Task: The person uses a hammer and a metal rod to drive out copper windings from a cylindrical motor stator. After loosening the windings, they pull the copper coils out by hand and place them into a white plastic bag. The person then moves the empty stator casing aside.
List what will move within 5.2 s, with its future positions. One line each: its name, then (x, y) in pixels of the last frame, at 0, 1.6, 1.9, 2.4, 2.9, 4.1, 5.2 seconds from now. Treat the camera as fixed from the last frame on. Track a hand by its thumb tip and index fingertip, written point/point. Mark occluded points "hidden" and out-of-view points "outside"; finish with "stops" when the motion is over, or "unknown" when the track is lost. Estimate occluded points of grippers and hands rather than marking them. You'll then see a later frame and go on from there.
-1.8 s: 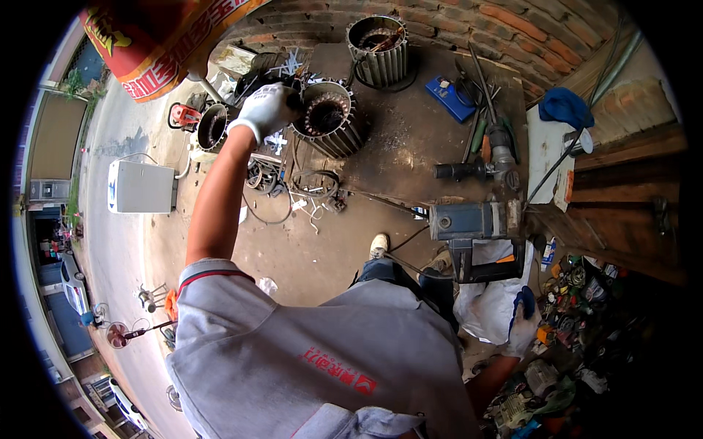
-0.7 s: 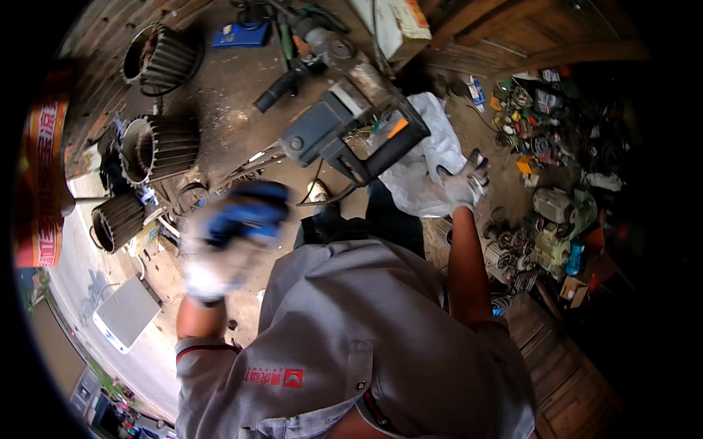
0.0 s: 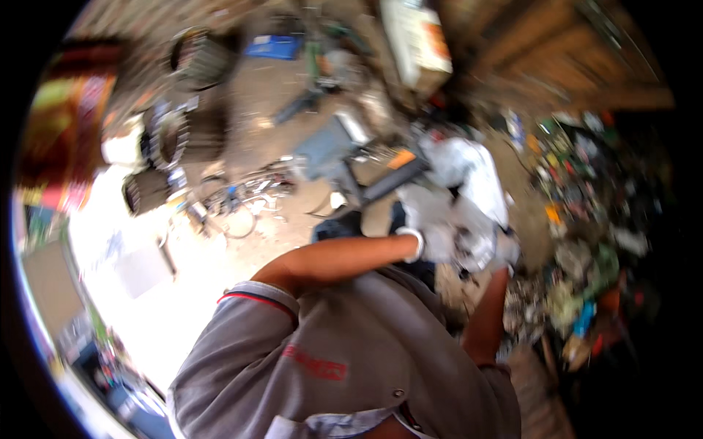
white plastic bag: (461, 203) (456, 218) (452, 218) (446, 221) (449, 219) (446, 198) (450, 197)
finned motor stator casing: (187, 136) (177, 120) (181, 124) (180, 119) (164, 121) stops
dark copper winding bundle: hidden (203, 123) (203, 123) (203, 123) (203, 123) (192, 138) (467, 194)
left hand: (460, 257)/(463, 236) (148, 119)/(153, 117) (148, 130)/(149, 123) (145, 120)/(147, 123) (218, 143)/(193, 111) (181, 123)/(180, 117) (474, 217)/(478, 199)
right hand: (498, 227)/(504, 234) (471, 218)/(477, 224) (466, 216)/(473, 221) (462, 214)/(467, 219) (473, 214)/(477, 221) (480, 206)/(481, 205) (501, 233)/(500, 234)

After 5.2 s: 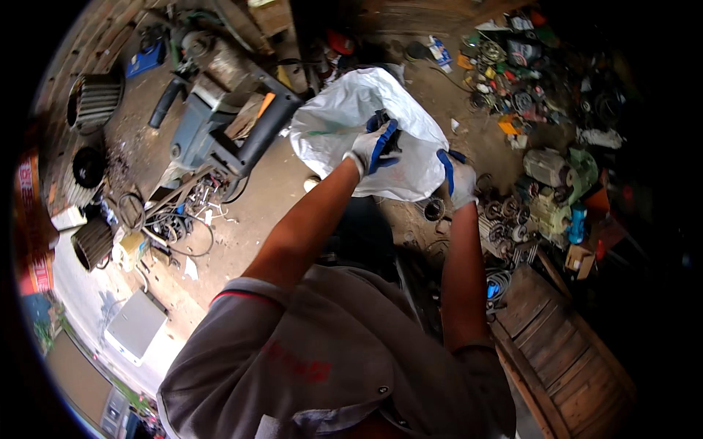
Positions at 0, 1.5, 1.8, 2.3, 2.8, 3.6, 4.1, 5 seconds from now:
white plastic bag: (368, 134) (404, 158) (402, 146) (397, 147) (383, 145) (410, 152) (412, 158) (414, 159)
small clump of copper wire scraps: hidden (131, 159) (131, 160) (119, 175) (380, 130) hidden hidden hidden
left hand: (397, 144)/(394, 123) (136, 158)/(132, 155) (133, 160)/(133, 160) (109, 176)/(115, 161) (376, 148)/(383, 142) (159, 190)/(163, 178) (126, 170)/(124, 149) (138, 211)/(140, 208)
right hand: (440, 153)/(442, 155) (451, 155)/(445, 160) (460, 143)/(453, 144) (459, 147)/(460, 151) (453, 143)/(455, 157) (457, 155)/(458, 157) (450, 172)/(457, 175) (454, 167)/(460, 171)

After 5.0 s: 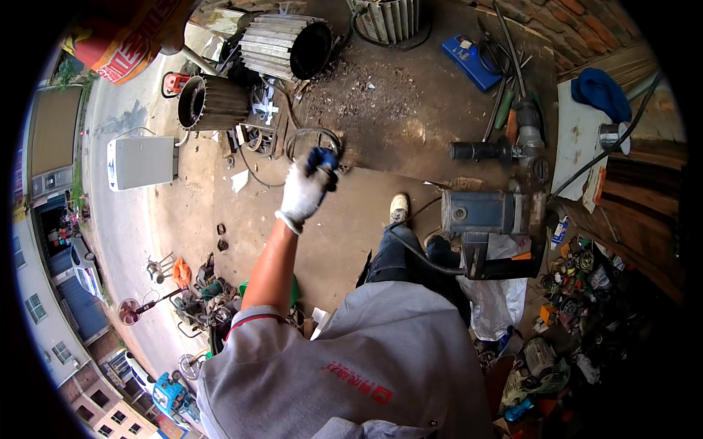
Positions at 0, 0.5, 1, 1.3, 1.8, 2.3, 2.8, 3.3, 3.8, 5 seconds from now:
white plastic bag: (494, 299) (491, 290) (488, 284) (485, 300) (585, 293) (559, 278) (564, 271) (559, 287) (549, 281) (559, 287)
coiled dark cable: (313, 148) (313, 148) (313, 148) (313, 148) (313, 148) (313, 148) (313, 148) (313, 148) (282, 149) (292, 53)
left hand: (332, 163)/(335, 162) (465, 320)/(471, 314) (483, 271)/(483, 248) (479, 264)/(483, 258) (557, 300)/(561, 291) (546, 298)/(540, 291) (527, 310)/(528, 298) (324, 160)/(337, 162) (274, 159)/(285, 158) (283, 79)/(296, 82)
right hand: (510, 327)/(509, 330) (511, 322)/(511, 326) (514, 326)/(512, 325) (509, 332)/(505, 329) (602, 320)/(603, 312) (573, 305)/(570, 303) (568, 299)/(568, 300) (564, 302)/(570, 295) (539, 299)/(544, 287) (523, 281)/(528, 274)

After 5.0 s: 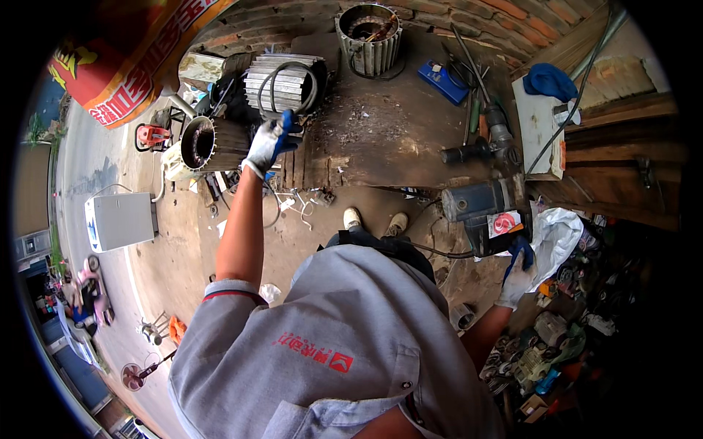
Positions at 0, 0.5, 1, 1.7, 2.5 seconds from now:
coiled dark cable: (288, 91) (313, 119) stops
left hand: (282, 117)/(290, 119) (306, 137)/(310, 132) (313, 147)/(318, 143) (311, 163)/(317, 157) (324, 181)/(331, 166)
right hand: (521, 249)/(522, 242) (515, 245)/(517, 240) (512, 241)/(512, 233) (512, 240)/(514, 232) (516, 278)/(521, 269)

